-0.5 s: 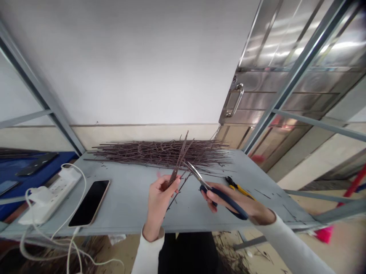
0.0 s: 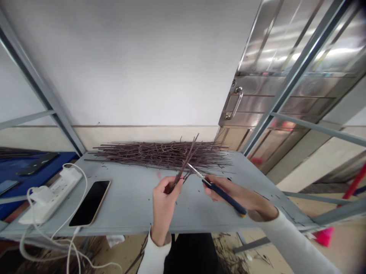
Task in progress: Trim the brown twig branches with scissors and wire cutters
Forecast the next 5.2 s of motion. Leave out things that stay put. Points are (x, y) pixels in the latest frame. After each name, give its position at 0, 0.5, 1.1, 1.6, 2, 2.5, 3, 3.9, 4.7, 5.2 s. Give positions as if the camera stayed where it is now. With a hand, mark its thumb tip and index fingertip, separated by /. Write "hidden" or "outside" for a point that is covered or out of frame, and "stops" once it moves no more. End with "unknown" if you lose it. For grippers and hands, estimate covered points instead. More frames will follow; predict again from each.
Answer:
scissors with dark blue handles: hidden hidden (195, 178) (197, 182) (214, 180) hidden hidden (198, 188) (200, 195) hidden
left hand: (183, 180)/(183, 180) (182, 181)/(183, 182) (176, 178)/(175, 179) (178, 180)/(179, 181) (177, 183)/(178, 185) (175, 184)/(177, 187) (180, 187)/(181, 191) (183, 184)/(184, 185) (184, 186)/(185, 189) (181, 184)/(180, 186)

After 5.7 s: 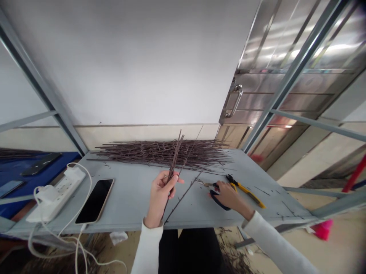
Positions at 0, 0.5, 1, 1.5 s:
scissors with dark blue handles: (215, 191) (205, 183) stops
yellow and black wire cutters: (240, 189) (236, 188) (230, 182) (214, 169)
right hand: (210, 193)/(214, 190) (226, 189)/(236, 183) unknown

